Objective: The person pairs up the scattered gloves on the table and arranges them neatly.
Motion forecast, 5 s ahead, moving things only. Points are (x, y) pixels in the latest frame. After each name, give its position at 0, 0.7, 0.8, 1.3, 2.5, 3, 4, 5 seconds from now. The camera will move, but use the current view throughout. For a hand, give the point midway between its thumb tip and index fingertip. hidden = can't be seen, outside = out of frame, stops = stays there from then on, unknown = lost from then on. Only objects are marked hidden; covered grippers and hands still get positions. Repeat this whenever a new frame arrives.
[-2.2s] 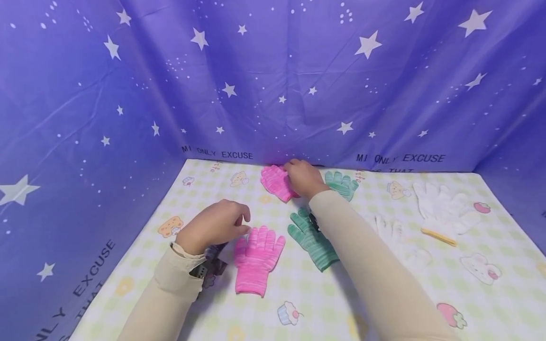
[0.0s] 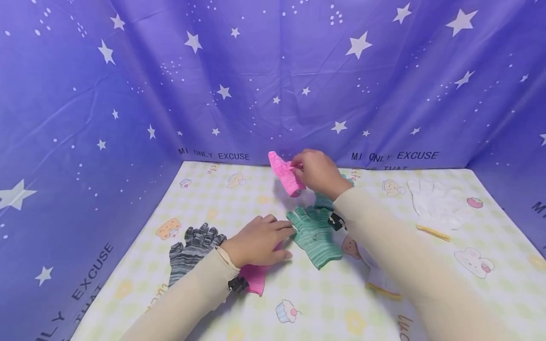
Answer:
pink knit glove: (287, 175) (306, 188) (308, 196) (316, 221) (309, 263) (306, 267) stops
green knit glove: (314, 237) (306, 229) (303, 228) (297, 226) (300, 218) stops
left hand: (300, 245) (293, 235) (292, 231) (291, 223) (269, 226) (267, 257) (265, 273) (266, 264)
right hand: (299, 170) (319, 184) (322, 191) (332, 217) (328, 262) (323, 267) (311, 281) (316, 274)

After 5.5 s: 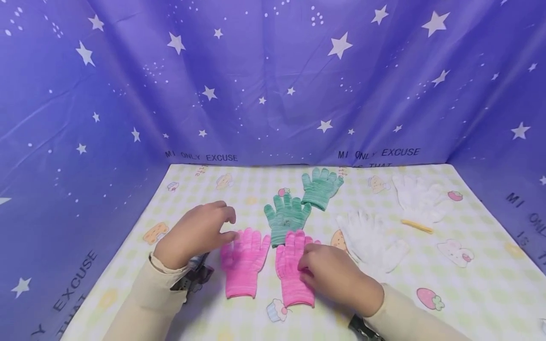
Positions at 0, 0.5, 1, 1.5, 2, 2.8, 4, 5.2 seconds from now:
pink knit glove: (295, 268) (294, 266) (290, 258) (275, 248) (259, 246) (242, 253) (239, 262) (244, 261)
right hand: (309, 277) (309, 271) (305, 256) (290, 246) (273, 242) (258, 248) (253, 264) (270, 245)

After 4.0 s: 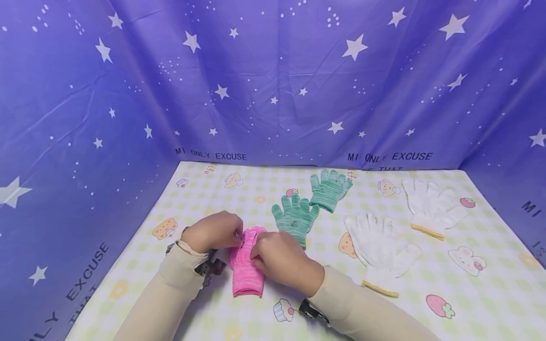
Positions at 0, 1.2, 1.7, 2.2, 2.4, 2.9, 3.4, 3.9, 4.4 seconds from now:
right hand: (262, 263) (279, 245) (286, 245) (279, 238) (276, 235) (272, 258) (271, 261) (281, 237) (302, 222)

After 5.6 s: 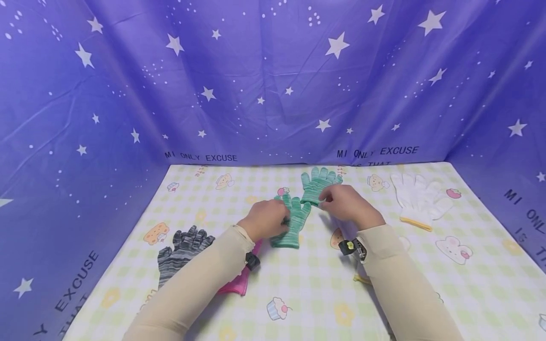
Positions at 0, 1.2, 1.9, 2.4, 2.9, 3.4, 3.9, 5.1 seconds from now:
green knit glove: (291, 223) (288, 224) (290, 251) (291, 266) stops
white glove with yellow cuff: (363, 242) (363, 242) (363, 242) (363, 242) (363, 242) (372, 245) (379, 234) (371, 220)
left hand: (293, 229) (292, 225) (294, 252) (294, 270) (291, 275) (294, 276) (294, 276) (289, 264)
right hand: (327, 202) (339, 192) (357, 188) (363, 188) (368, 189) (370, 209) (371, 208) (341, 188)

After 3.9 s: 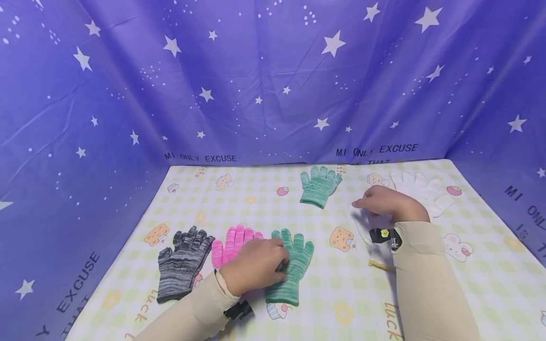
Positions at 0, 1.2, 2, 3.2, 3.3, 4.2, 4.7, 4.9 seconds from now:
green knit glove: (319, 187) (319, 187) (313, 187) (317, 187) (318, 187) (335, 193) (342, 209) (344, 219)
white glove with yellow cuff: (375, 232) (365, 216) (380, 220) stops
left hand: (293, 275) (288, 263) (287, 262) (290, 256) (290, 256) (287, 234) (283, 235) (283, 237)
right hand: (370, 206) (340, 187) (326, 191) (328, 186) (329, 185) (346, 189) (355, 208) (358, 217)

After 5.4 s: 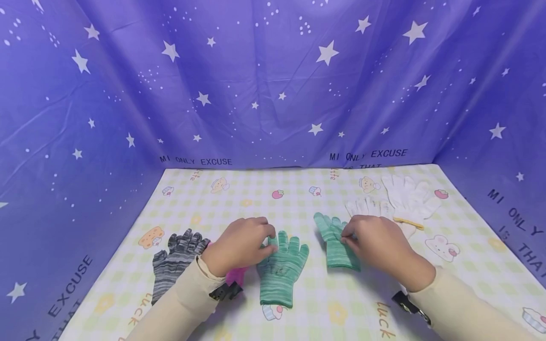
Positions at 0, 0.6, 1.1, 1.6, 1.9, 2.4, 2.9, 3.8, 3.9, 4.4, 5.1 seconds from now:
green knit glove: (339, 243) (338, 266) (340, 273) (339, 274) (340, 275) (340, 275) (339, 274) (339, 272) (339, 272) (337, 265) (324, 247)
left hand: (282, 246) (280, 246) (280, 248) (287, 266) (289, 273) (289, 273) (288, 262) (271, 242) (271, 242) (270, 240) (266, 233)
right hand: (350, 242) (351, 268) (349, 278) (347, 279) (347, 278) (347, 277) (348, 270) (348, 278) (349, 277) (351, 264) (337, 244)

